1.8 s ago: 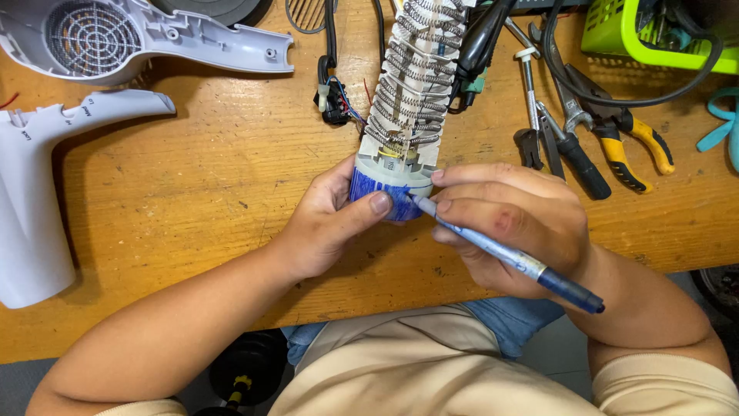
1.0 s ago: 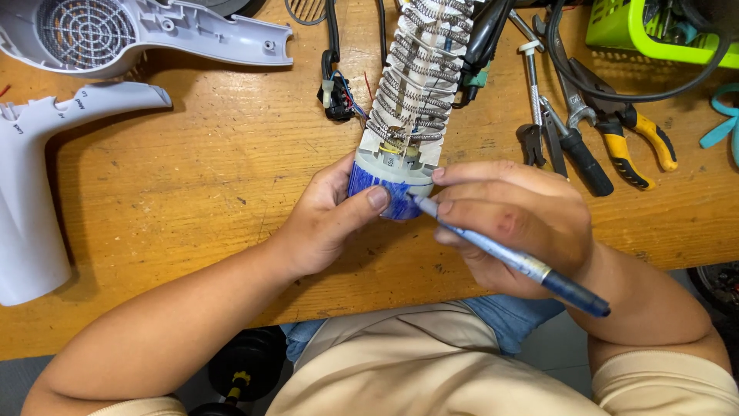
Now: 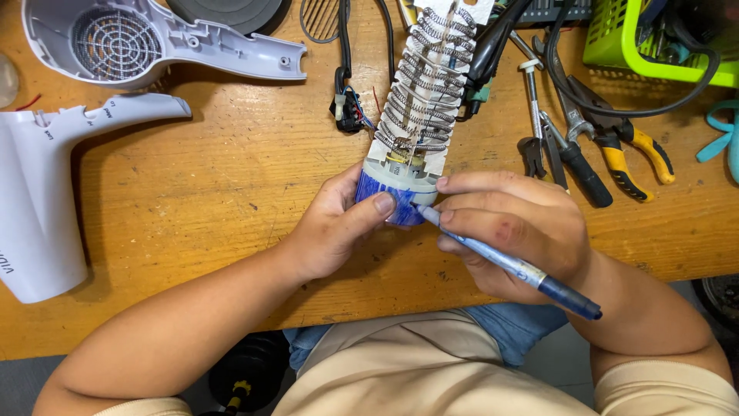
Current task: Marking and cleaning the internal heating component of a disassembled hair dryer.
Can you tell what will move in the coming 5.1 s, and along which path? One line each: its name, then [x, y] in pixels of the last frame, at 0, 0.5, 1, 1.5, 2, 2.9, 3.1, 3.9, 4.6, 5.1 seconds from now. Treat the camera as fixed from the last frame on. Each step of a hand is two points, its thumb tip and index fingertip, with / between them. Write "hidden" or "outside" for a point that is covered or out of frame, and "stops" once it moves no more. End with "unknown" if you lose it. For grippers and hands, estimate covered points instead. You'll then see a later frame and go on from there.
hair dryer heating coil assembly with round base: [423, 109] [422, 109] [422, 110] [419, 111] [420, 112] [419, 111] [419, 112] [421, 111] [420, 89] [412, 95]
blue marker pen: [506, 261] [507, 258] [507, 260] [505, 265] [506, 267] [508, 260] [511, 256] [512, 260] [526, 238] [511, 247]
left hand: [390, 199]/[405, 180] [389, 197]/[406, 173] [390, 198]/[405, 177] [390, 202]/[407, 175] [389, 201]/[408, 173] [387, 197]/[408, 173] [387, 196]/[408, 173] [388, 196]/[405, 180] [383, 190]/[392, 165] [384, 188]/[404, 158]
right hand: [445, 242]/[446, 221] [443, 239]/[445, 219] [444, 240]/[446, 223] [440, 243]/[441, 227] [440, 247]/[442, 230] [443, 238]/[446, 221] [444, 235]/[446, 213] [443, 241]/[444, 221] [457, 219]/[460, 207] [448, 230]/[448, 207]

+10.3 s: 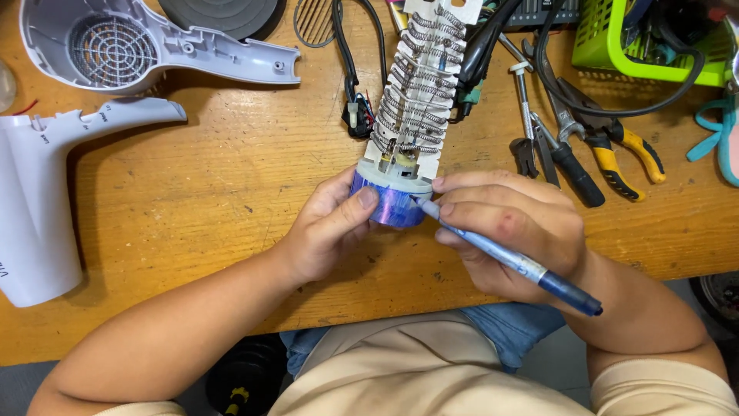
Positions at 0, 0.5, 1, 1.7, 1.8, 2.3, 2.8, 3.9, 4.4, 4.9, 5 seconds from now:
hair dryer heating coil assembly with round base: [417, 111] [418, 114] [419, 116] [419, 118] [414, 117] [408, 113] [405, 119] [394, 119] stops
blue marker pen: [507, 255] [503, 260] [501, 269] [500, 272] [510, 258] [531, 246] [503, 256] [527, 249] stops
right hand: [444, 236]/[447, 218] [440, 241]/[441, 221] [436, 246]/[439, 232] [436, 248]/[438, 234] [442, 238]/[444, 218] [458, 228]/[464, 208] [439, 237]/[437, 216] [456, 231]/[455, 219] [455, 219]/[457, 207] [451, 224]/[454, 211] [450, 228]/[453, 215]

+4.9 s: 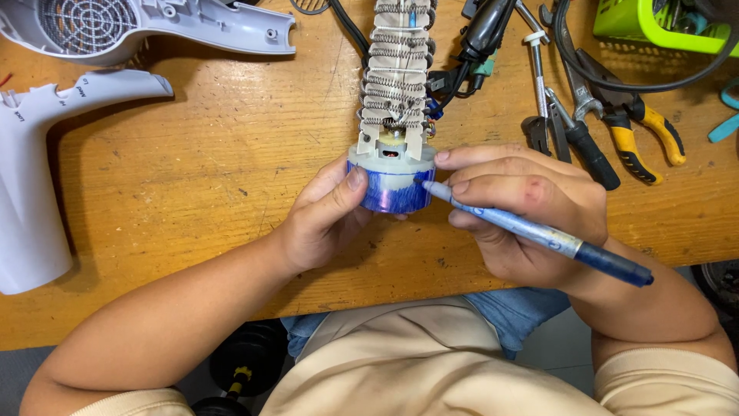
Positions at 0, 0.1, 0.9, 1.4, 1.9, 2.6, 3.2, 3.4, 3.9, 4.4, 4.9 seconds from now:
hair dryer heating coil assembly with round base: [397, 97] [398, 97] [400, 97] [400, 96] [403, 91] [403, 89] [406, 91] [407, 92] [412, 84] stops
blue marker pen: [535, 231] [538, 232] [538, 227] [529, 235] [528, 241] [525, 241] [528, 241] [526, 246] [526, 244] [522, 247] [525, 242]
right hand: [456, 211]/[459, 198] [454, 215]/[458, 202] [459, 206]/[461, 192] [455, 218]/[457, 203] [456, 229]/[452, 206] [453, 228]/[449, 204] [454, 226]/[455, 205] [455, 230]/[453, 208] [454, 230]/[451, 207] [455, 234]/[449, 210] [454, 227]/[450, 207]

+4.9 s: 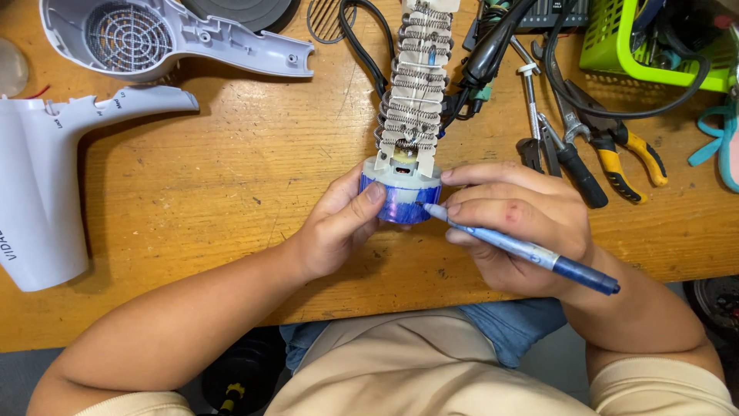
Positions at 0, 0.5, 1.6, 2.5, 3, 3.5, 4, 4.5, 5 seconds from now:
right hand: [454, 233]/[450, 215] [455, 240]/[451, 219] [457, 226]/[457, 210] [456, 233]/[454, 214] [458, 228]/[458, 208] stops

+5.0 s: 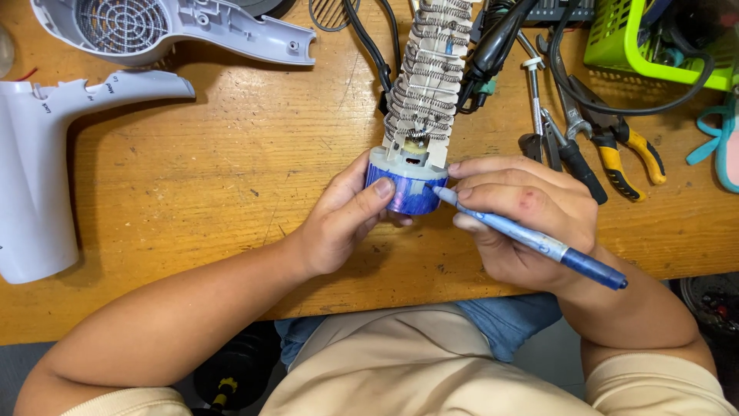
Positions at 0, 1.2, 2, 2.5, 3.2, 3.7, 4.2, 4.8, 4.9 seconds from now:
blue marker pen: [529, 236] [525, 242] [531, 240] [523, 243] [530, 239] [523, 245] [521, 247] [532, 237] [519, 248]
right hand: [459, 218]/[460, 201] [461, 229]/[455, 206] [463, 223]/[460, 204] [454, 231]/[454, 212] [461, 218]/[461, 203] [458, 227]/[456, 209] [456, 231]/[455, 213] [466, 218]/[461, 200] [454, 232]/[454, 215]

